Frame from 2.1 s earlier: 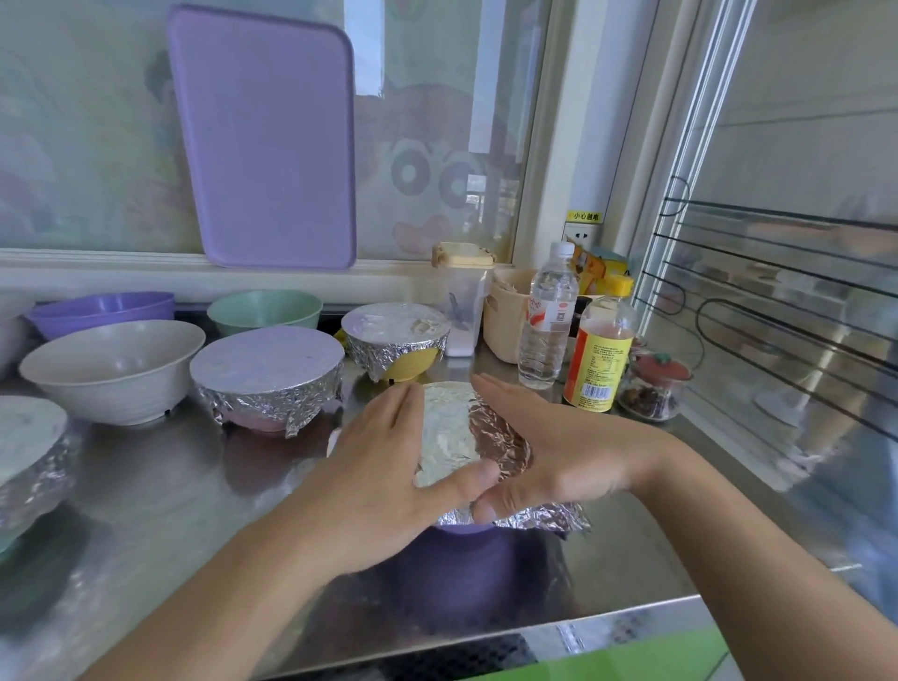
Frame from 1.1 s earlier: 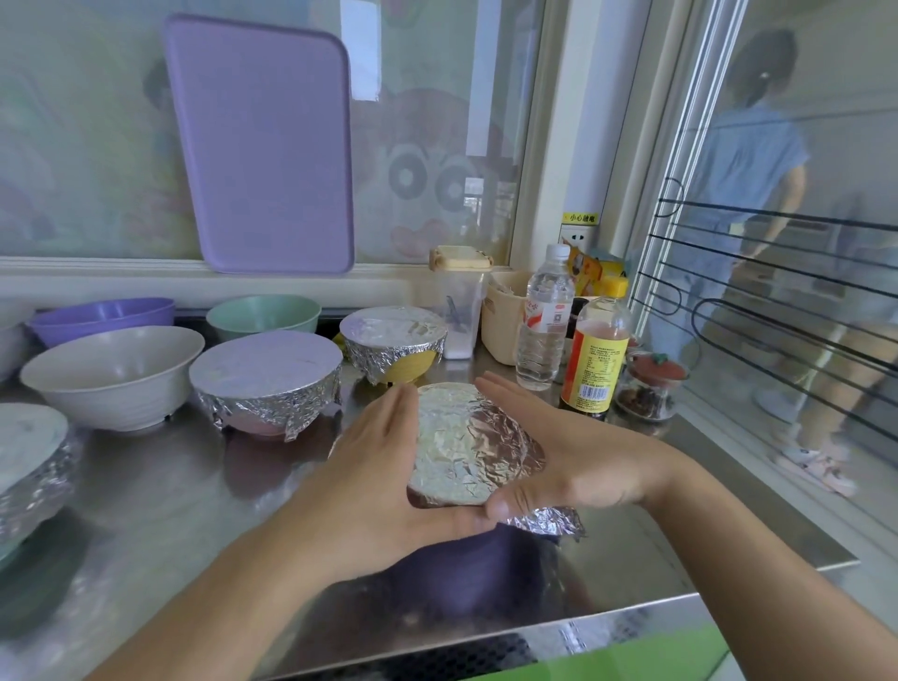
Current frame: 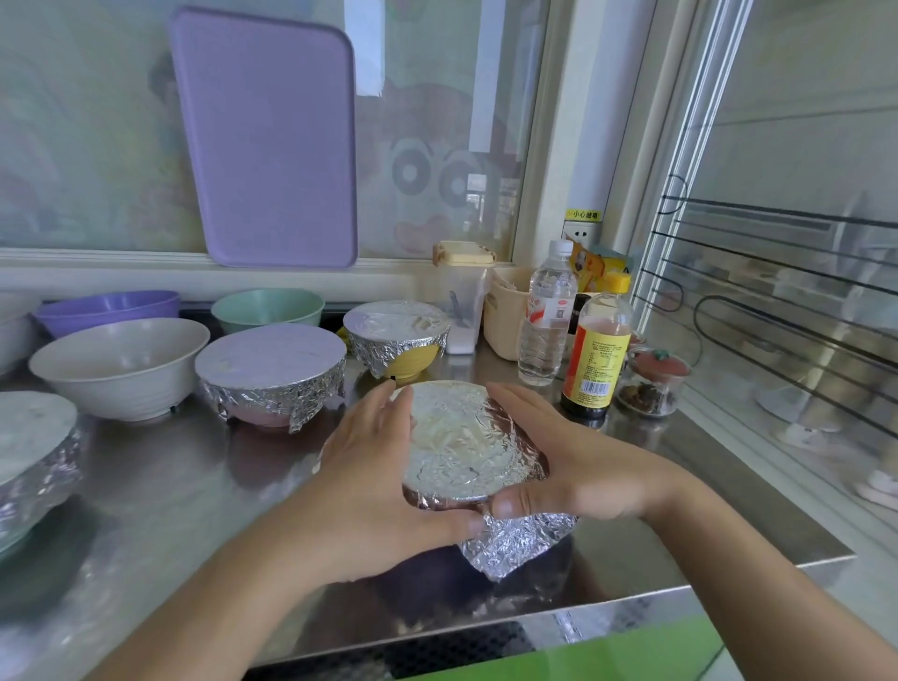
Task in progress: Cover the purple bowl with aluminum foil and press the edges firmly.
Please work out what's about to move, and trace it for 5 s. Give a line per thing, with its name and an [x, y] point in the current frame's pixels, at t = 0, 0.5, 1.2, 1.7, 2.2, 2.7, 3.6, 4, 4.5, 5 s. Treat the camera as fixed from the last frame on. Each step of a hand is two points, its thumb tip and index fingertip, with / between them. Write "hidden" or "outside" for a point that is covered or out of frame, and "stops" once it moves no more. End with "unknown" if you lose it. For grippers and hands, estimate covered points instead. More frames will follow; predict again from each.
foil-covered purple bowl: [457, 455] [455, 451] [444, 452] [448, 455] [452, 456] [444, 456] [454, 410] stops
left hand: [484, 524]/[407, 374] [492, 540]/[417, 360] [489, 495]/[415, 364] [486, 538]/[420, 369] [513, 511]/[399, 352] [500, 510]/[429, 372] [434, 453]/[421, 370] [473, 422]/[417, 349] [457, 426]/[409, 348] [447, 405]/[412, 348]
right hand: [489, 511]/[482, 382] [482, 529]/[481, 379] [468, 414]/[453, 380] [483, 535]/[480, 378] [477, 545]/[494, 370] [453, 411]/[446, 368] [488, 404]/[510, 349] [487, 397]/[501, 347] [494, 355]/[487, 328] [486, 417]/[498, 348]

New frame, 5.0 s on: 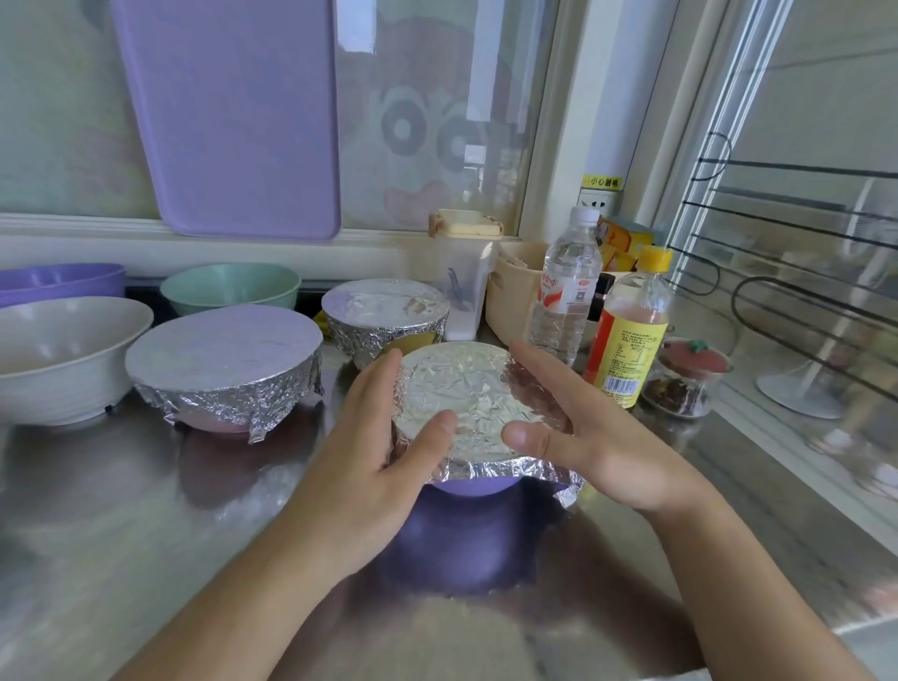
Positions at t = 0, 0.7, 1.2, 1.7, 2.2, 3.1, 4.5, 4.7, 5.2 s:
left hand: [449, 419]/[403, 338] [494, 485]/[414, 337] [466, 465]/[388, 339] [414, 419]/[386, 340] [446, 417]/[382, 339] [496, 502]/[393, 342] [463, 500]/[377, 341] [485, 490]/[388, 338] [485, 501]/[388, 335]
right hand: [501, 435]/[511, 338] [502, 497]/[525, 342] [507, 482]/[531, 344] [557, 383]/[536, 341] [515, 432]/[515, 351] [482, 508]/[513, 345] [511, 436]/[513, 348] [493, 468]/[514, 351] [471, 504]/[519, 342]

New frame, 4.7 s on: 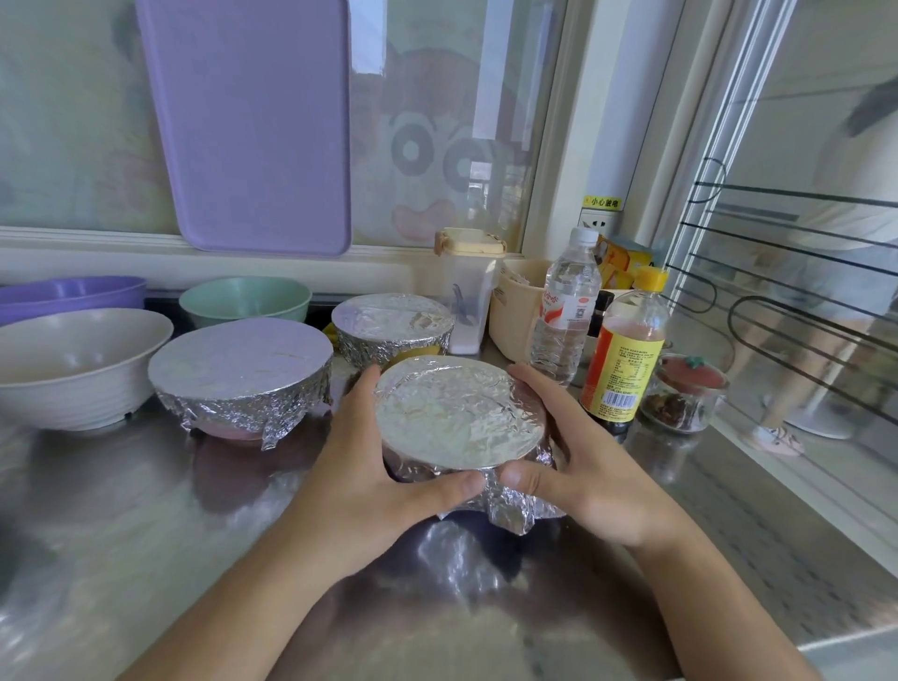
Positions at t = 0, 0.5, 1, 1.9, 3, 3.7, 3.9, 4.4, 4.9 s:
left hand: [485, 497]/[396, 352] [485, 508]/[396, 350] [467, 521]/[373, 353] [463, 483]/[368, 350] [477, 521]/[369, 347] [465, 509]/[406, 378] [475, 522]/[391, 359] [465, 494]/[377, 351] [463, 479]/[417, 373]
right hand: [493, 476]/[515, 365] [472, 511]/[519, 357] [522, 428]/[518, 362] [494, 476]/[513, 364] [460, 505]/[518, 350] [469, 483]/[519, 352] [467, 488]/[514, 346] [524, 404]/[516, 363] [486, 474]/[514, 366]

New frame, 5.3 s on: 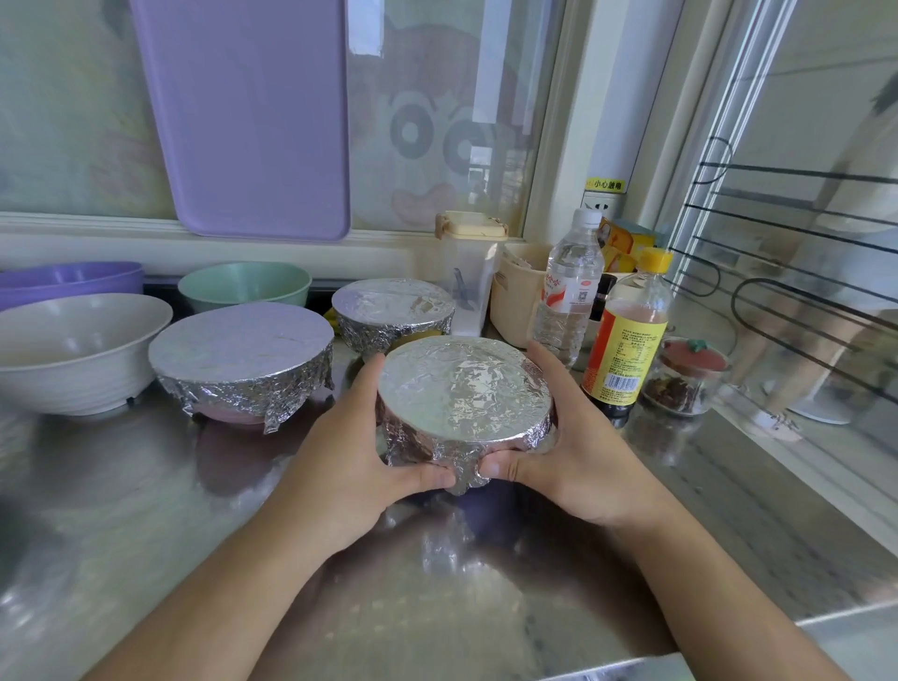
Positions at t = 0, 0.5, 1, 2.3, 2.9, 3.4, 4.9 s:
left hand: [460, 488]/[415, 357] [460, 486]/[407, 350] [470, 459]/[379, 334] unknown
right hand: [482, 469]/[512, 360] [474, 478]/[507, 337] [533, 387]/[526, 344] [492, 458]/[510, 350] [492, 467]/[512, 354] [502, 464]/[516, 354] [526, 395]/[516, 353]

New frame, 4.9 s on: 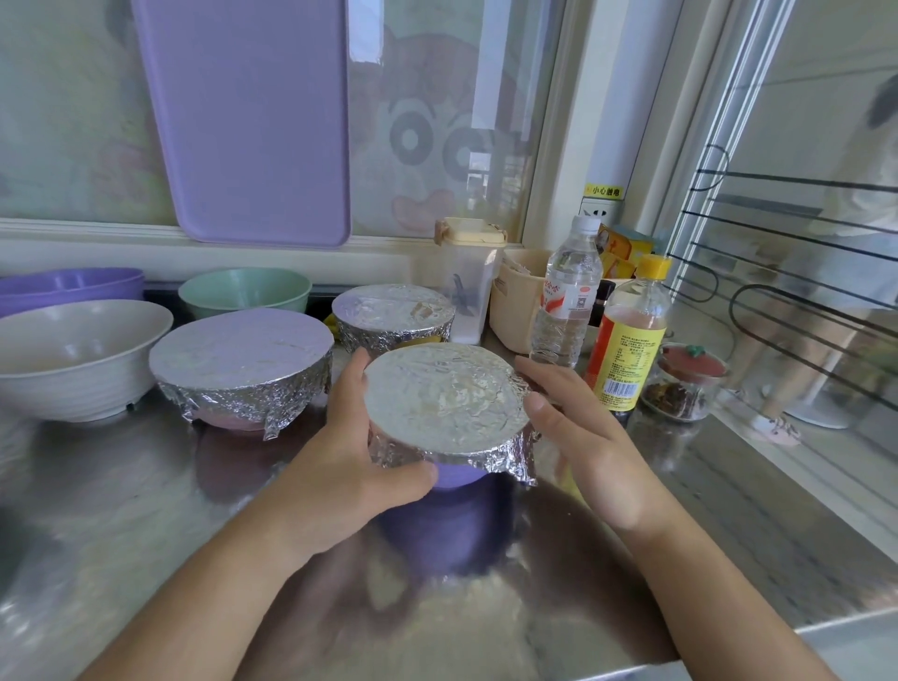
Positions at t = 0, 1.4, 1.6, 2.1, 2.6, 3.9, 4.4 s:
left hand: [443, 482]/[374, 343] [465, 469]/[364, 335] [471, 467]/[359, 340] [463, 471]/[385, 354] [466, 473]/[381, 351] [474, 468]/[407, 366] [478, 483]/[412, 361]
right hand: [526, 402]/[516, 359] [485, 463]/[516, 379] [481, 477]/[506, 363] [496, 462]/[502, 429] [500, 457]/[512, 398] [514, 463]/[516, 450] [521, 375]/[518, 334]

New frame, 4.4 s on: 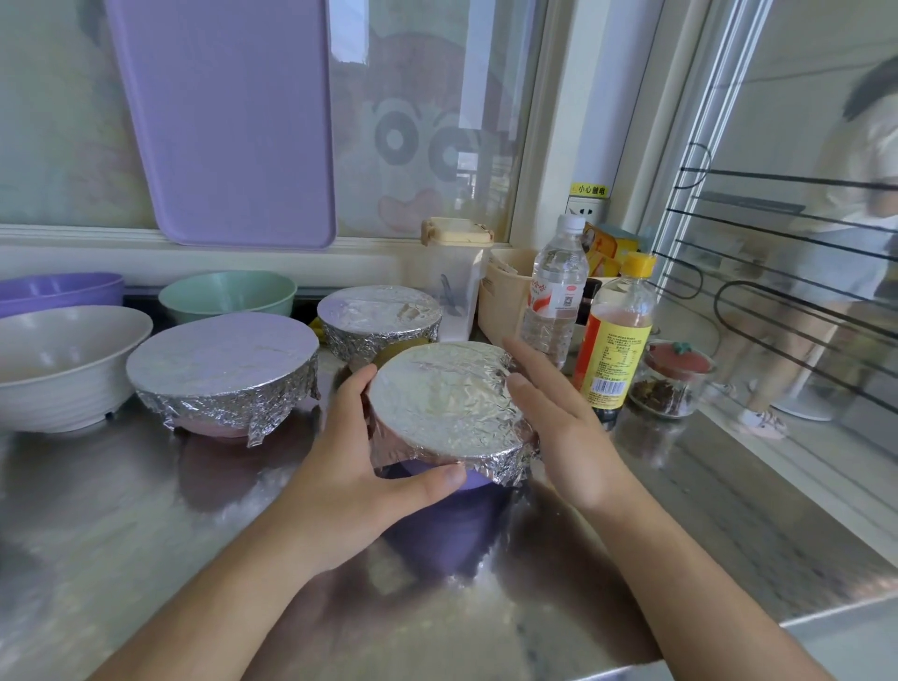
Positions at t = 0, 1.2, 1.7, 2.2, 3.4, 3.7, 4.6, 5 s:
left hand: [464, 486]/[398, 364] [466, 485]/[389, 370] [466, 497]/[372, 349] [468, 495]/[374, 351] [464, 498]/[382, 354] [459, 496]/[397, 366] [421, 497]/[406, 385] [431, 452]/[390, 365]
right hand: [507, 376]/[504, 334] [464, 478]/[487, 362] [462, 496]/[476, 373] [450, 509]/[471, 376] [463, 494]/[482, 370] [451, 491]/[463, 370] [518, 366]/[490, 353] [529, 373]/[501, 362]

